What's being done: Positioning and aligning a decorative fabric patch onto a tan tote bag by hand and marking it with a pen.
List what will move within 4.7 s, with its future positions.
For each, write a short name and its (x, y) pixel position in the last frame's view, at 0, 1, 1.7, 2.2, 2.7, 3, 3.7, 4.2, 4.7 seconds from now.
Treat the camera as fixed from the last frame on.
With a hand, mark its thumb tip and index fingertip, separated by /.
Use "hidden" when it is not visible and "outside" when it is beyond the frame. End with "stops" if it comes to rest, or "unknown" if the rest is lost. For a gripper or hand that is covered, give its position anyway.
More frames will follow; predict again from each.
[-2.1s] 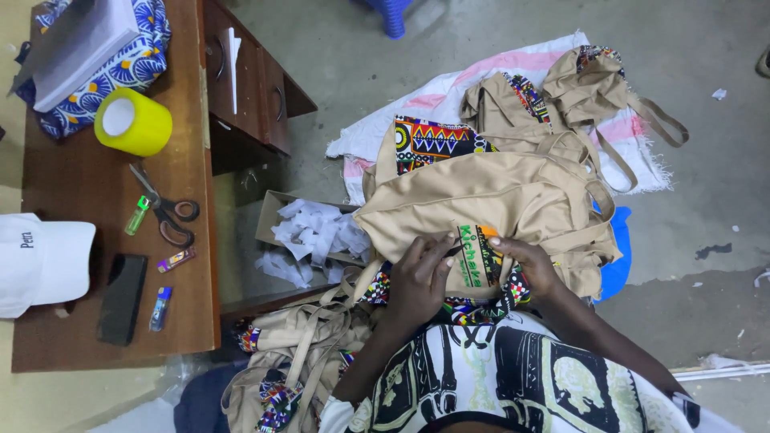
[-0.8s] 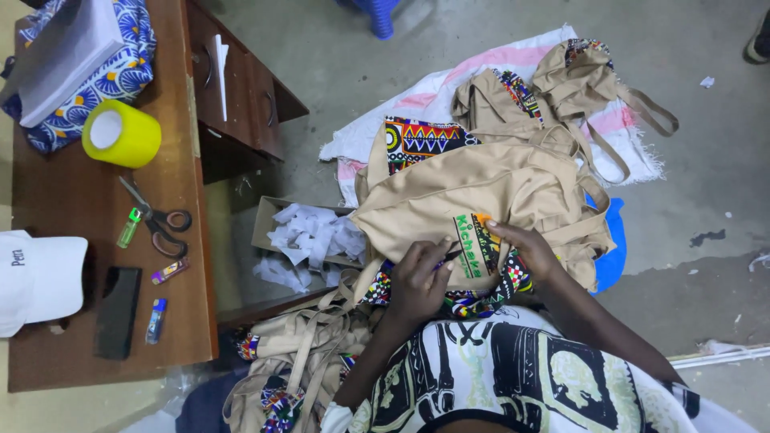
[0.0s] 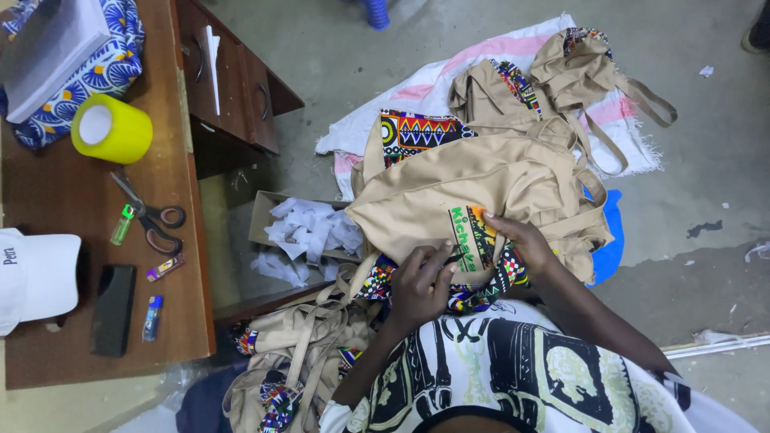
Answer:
left hand: (454, 264)/(453, 244) (457, 259)/(458, 244) (456, 256)/(455, 237) (454, 249)/(457, 239) (458, 241)/(451, 222) (464, 262)/(459, 244) stops
right hand: (501, 221)/(493, 213) (499, 221)/(485, 225) (492, 240)/(490, 222) (493, 240)/(489, 223) (488, 265)/(482, 250) (502, 245)/(498, 233) stops

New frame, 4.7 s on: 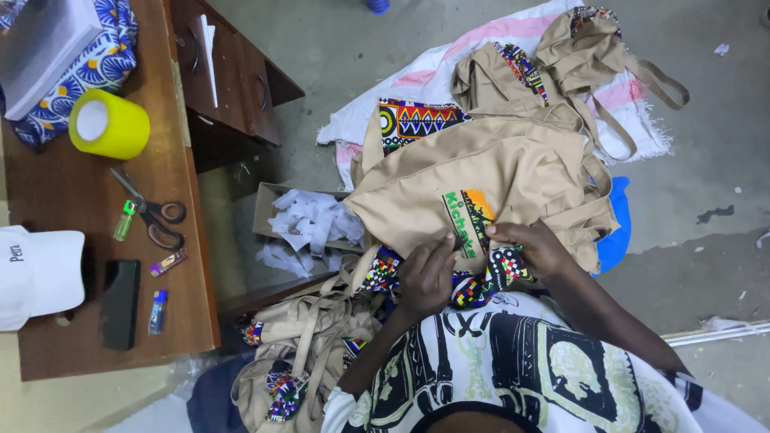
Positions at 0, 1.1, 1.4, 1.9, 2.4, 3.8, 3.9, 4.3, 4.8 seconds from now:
purple thread snips: hidden (459, 258) (461, 257) (456, 254) (458, 251) (461, 239) stops
right hand: (504, 239)/(495, 224) (507, 232)/(497, 223) (505, 221)/(500, 227) (511, 216)/(503, 224) (509, 216)/(502, 227) (513, 251)/(506, 228) (524, 240)/(509, 223) (508, 255)/(502, 234) (509, 254)/(502, 228)

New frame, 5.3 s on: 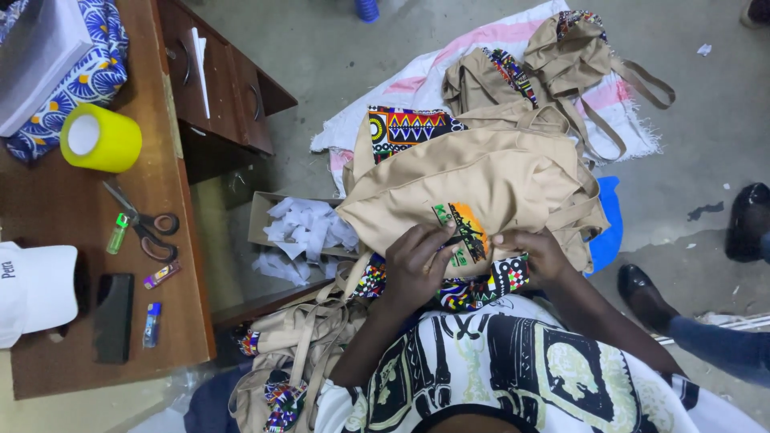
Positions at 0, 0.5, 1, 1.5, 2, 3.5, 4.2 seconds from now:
tan tote bag with Kicheko logo: (464, 203) (463, 205) (463, 201) (464, 195) (466, 197) (487, 187) (474, 205)
purple thread snips: (451, 241) (447, 240) (450, 236) (456, 248) (457, 249) (192, 254) (183, 315)
blue lighter: (152, 325) (152, 325) (152, 325) (152, 325) (152, 325) (152, 325) (138, 316)
left hand: (457, 243)/(455, 225) (453, 243)/(452, 227) (455, 239)/(454, 225) (459, 251)/(458, 233) (458, 252)/(459, 238) (214, 253)/(198, 246) (152, 318)/(155, 319)
right hand: (508, 250)/(502, 230) (498, 257)/(494, 240) (500, 257)/(495, 233) (509, 233)/(506, 210) (509, 231)/(505, 212) (549, 246)/(539, 228) (521, 246)/(513, 235)

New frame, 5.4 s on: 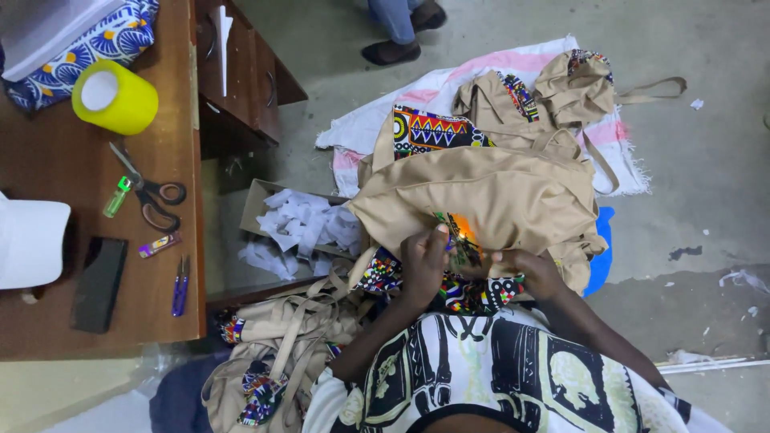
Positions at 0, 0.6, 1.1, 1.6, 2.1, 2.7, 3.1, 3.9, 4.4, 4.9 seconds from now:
tan tote bag with Kicheko logo: (475, 216) (473, 215) (473, 214) (475, 212) (475, 216) (475, 213) (478, 208) (476, 216) (471, 212) (478, 200)
blue lighter: (448, 244) hidden hidden hidden (432, 228) (436, 231) (472, 246) (320, 199) (174, 256) (129, 282)
left hand: (438, 225)/(453, 254) (449, 228)/(458, 261) (456, 236)/(455, 269) (442, 225)/(446, 260) (426, 207)/(437, 241) (431, 214)/(437, 247) (475, 241)/(480, 250) (346, 192)/(347, 189) (192, 257)/(174, 250) (155, 276)/(133, 277)
right hand: (510, 267)/(502, 253) (515, 268)/(506, 253) (521, 267)/(511, 255) (526, 263)/(515, 251) (524, 267)/(513, 256) (516, 265)/(513, 255) (519, 250)/(517, 235) (543, 216)/(515, 221) (534, 231)/(525, 226) (511, 214)/(541, 252)

